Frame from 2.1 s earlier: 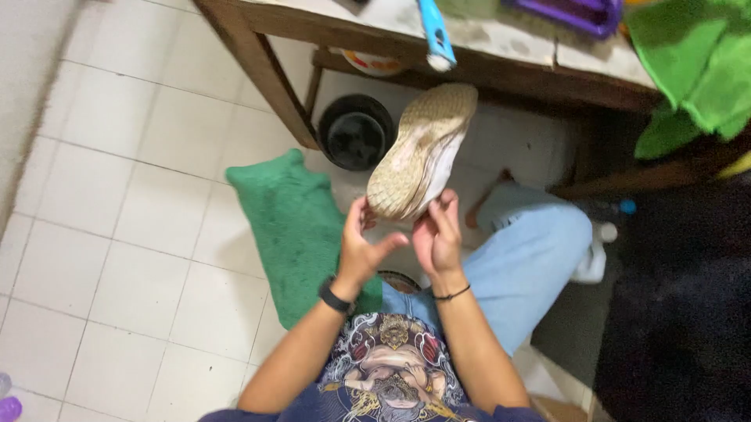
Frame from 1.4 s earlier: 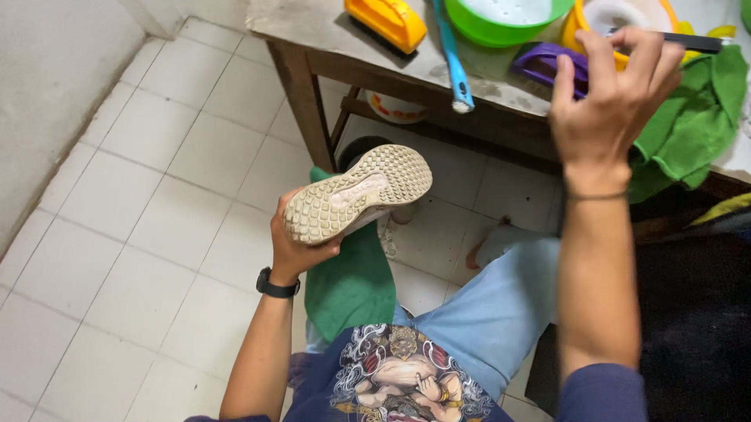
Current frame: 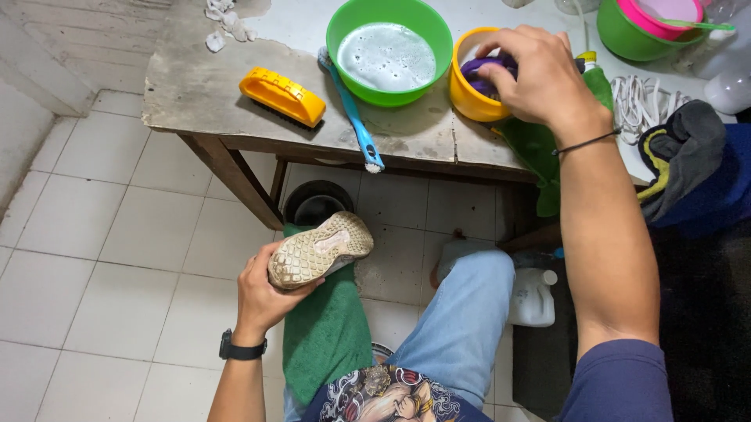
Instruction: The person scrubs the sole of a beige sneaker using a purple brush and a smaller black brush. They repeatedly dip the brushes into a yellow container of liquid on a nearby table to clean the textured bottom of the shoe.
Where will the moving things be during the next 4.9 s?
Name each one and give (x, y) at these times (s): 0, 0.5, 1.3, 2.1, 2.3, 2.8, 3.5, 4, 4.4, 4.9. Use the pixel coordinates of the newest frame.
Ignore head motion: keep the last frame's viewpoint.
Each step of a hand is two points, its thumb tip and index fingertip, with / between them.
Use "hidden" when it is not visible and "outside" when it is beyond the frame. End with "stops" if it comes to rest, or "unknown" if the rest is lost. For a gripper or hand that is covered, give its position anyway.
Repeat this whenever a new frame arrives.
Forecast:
beige sneaker: (320, 251) (308, 260) (287, 272) (298, 268) (299, 270) (304, 270) (297, 279) (300, 272) (293, 278) (295, 283)
purple scrub brush: (488, 73) (505, 63) (319, 228) (307, 299) (323, 246) (321, 278) (329, 248) (302, 292) (323, 232) (307, 259)
left hand: (319, 284)/(288, 243) (307, 299)/(271, 257) (303, 318)/(260, 271) (310, 306)/(279, 268) (316, 306)/(283, 267) (317, 306)/(283, 270) (312, 320)/(276, 277) (311, 321)/(276, 281) (302, 324)/(270, 281) (305, 326)/(274, 281)
right hand: (486, 66)/(480, 58) (520, 34)/(532, 45) (325, 227)/(328, 230) (303, 303)/(325, 292) (313, 258)/(333, 257) (311, 287)/(334, 283) (321, 249)/(336, 252) (299, 275)/(318, 282) (315, 237)/(329, 239) (305, 243)/(321, 245)

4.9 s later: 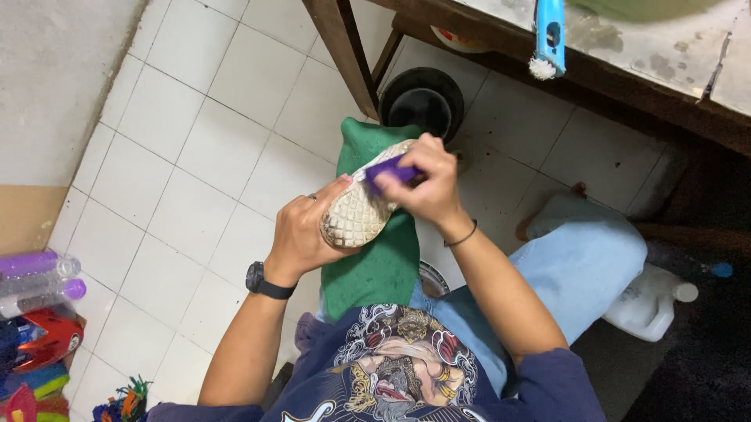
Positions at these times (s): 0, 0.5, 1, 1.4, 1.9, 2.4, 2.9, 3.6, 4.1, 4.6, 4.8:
beige sneaker: (368, 197) (360, 187) (348, 185) (353, 188) (357, 187) (364, 190) (371, 194) (376, 202) (383, 205) (361, 188) (353, 189)
purple scrub brush: (391, 175) (420, 159) (427, 162) (398, 198) (427, 175) (416, 183) (397, 199) (398, 176) (432, 141) (436, 156) (409, 189)
left hand: (365, 247)/(347, 187) (341, 236)/(328, 169) (336, 236)/(314, 169) (343, 242)/(316, 174) (352, 241)/(324, 177) (358, 241)/(335, 181) (368, 241)/(350, 183) (371, 247)/(353, 190) (371, 250)/(355, 192) (335, 235)/(329, 169) (332, 236)/(323, 171)
right hand: (394, 154)/(411, 161) (406, 155)/(422, 162) (417, 159)/(427, 172) (395, 189)/(413, 199) (414, 173)/(427, 186) (410, 178)/(426, 185) (384, 207)/(407, 202) (399, 156)/(416, 166) (422, 135)/(430, 151) (428, 154)/(437, 163) (412, 171)/(424, 176)

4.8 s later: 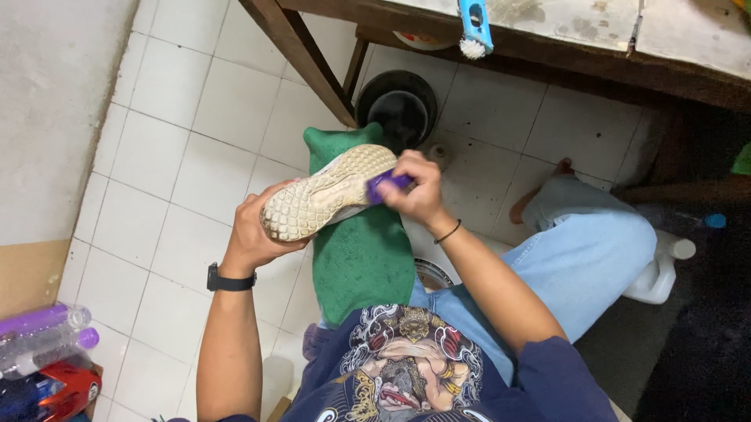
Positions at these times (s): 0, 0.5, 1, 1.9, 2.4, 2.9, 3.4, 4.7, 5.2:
beige sneaker: (330, 193) (330, 199) (342, 205) (348, 206) (361, 192) (348, 201) (349, 197) (414, 182) (406, 184)
purple scrub brush: (387, 186) (386, 200) (400, 171) (385, 166) (330, 261) (398, 174) (378, 208) outside outside
left hand: (315, 241)/(298, 180) (318, 249)/(295, 184) (348, 252)/(323, 200) (358, 250)/(329, 199) (357, 241)/(336, 200) (357, 250)/(326, 193) (352, 254)/(322, 191) (395, 237)/(367, 169) (389, 240)/(360, 171)
right hand: (387, 169)/(400, 173) (379, 192)/(398, 199) (386, 172)/(401, 179) (381, 157)/(396, 171) (317, 255)/(350, 248) (384, 175)/(402, 182) (375, 196)/(396, 197) outside outside

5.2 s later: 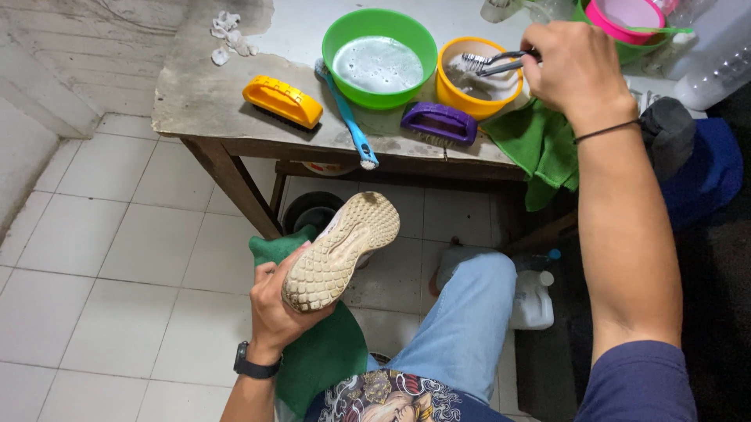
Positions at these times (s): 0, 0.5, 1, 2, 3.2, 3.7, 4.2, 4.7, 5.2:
beige sneaker: (341, 252) (305, 273) (317, 271) (327, 264) (327, 270) (320, 275) (306, 278) (298, 280) (297, 279)
small black brush: (498, 63) (419, 171) (346, 273) (357, 270) (348, 248) (341, 263) (314, 283) (315, 264) (308, 295)
left hand: (337, 300)/(306, 249) (309, 319)/(278, 270) (332, 304)/(309, 257) (337, 297)/(315, 251) (340, 303)/(318, 255) (337, 306)/(312, 260) (325, 318)/(296, 272) (318, 317)/(287, 275) (317, 317)/(284, 272)

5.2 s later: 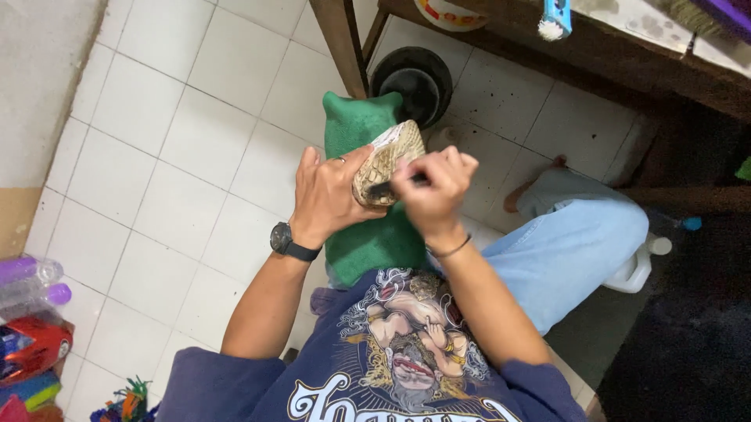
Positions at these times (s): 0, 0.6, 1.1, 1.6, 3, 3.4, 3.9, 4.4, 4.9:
beige sneaker: (386, 164) (379, 163) (375, 163) (371, 165) (368, 172) (377, 168) (371, 163) (353, 167) (348, 162)
small black brush: (393, 186) (381, 177) (422, 139) (393, 155) (400, 144) (431, 119) (415, 133) (404, 156) (430, 131)
left hand: (396, 213)/(374, 151) (382, 216)/(356, 158) (377, 215)/(348, 161) (377, 215)/(348, 160) (369, 216)/(342, 160) (370, 214)/(345, 160) (363, 215)/(340, 156) (337, 211)/(320, 149) (331, 212)/(312, 153)
right hand: (401, 161)/(413, 181) (395, 150)/(403, 169) (423, 133)/(427, 147) (395, 143)/(400, 160) (411, 114)/(416, 135) (424, 110)/(426, 127) (418, 123)/(422, 143) (422, 122)/(425, 141) (433, 125)/(435, 144)

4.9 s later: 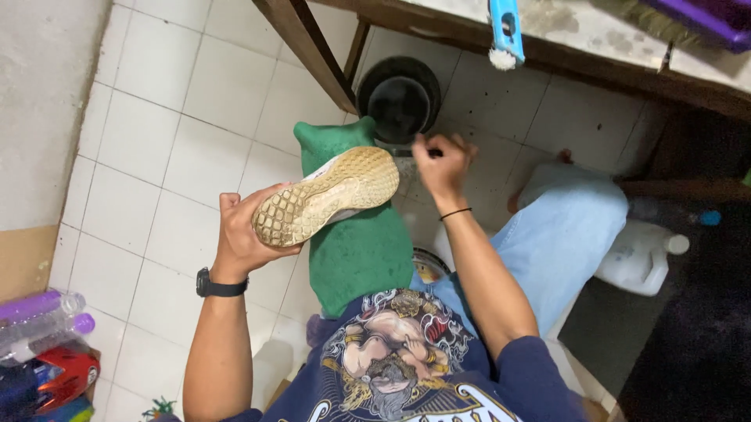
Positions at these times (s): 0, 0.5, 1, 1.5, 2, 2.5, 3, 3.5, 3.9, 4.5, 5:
beige sneaker: (326, 197) (325, 197) (336, 203) (347, 204) (350, 203) (351, 206) (351, 208) (358, 201) stops
small black brush: (413, 152) (401, 175) (388, 194) (409, 174) (400, 176) (400, 183) (398, 192) (392, 213) (411, 190) (402, 194) (395, 211)
left hand: (312, 250)/(288, 192) (308, 249)/(286, 192) (330, 251)/(303, 191) (352, 253)/(318, 194) (362, 254)/(322, 199) (361, 253)/(322, 201) (359, 254)/(322, 203) (362, 251)/(323, 198) stops
right hand: (415, 146)/(419, 165) (402, 162)/(409, 180) (406, 154)/(410, 175) (408, 156)/(414, 174) (399, 161)/(406, 182) (398, 168)/(403, 187) (399, 176)/(407, 194) (401, 190)/(404, 213) (415, 178)/(415, 199) (411, 172)/(416, 194) (397, 190)/(408, 212)

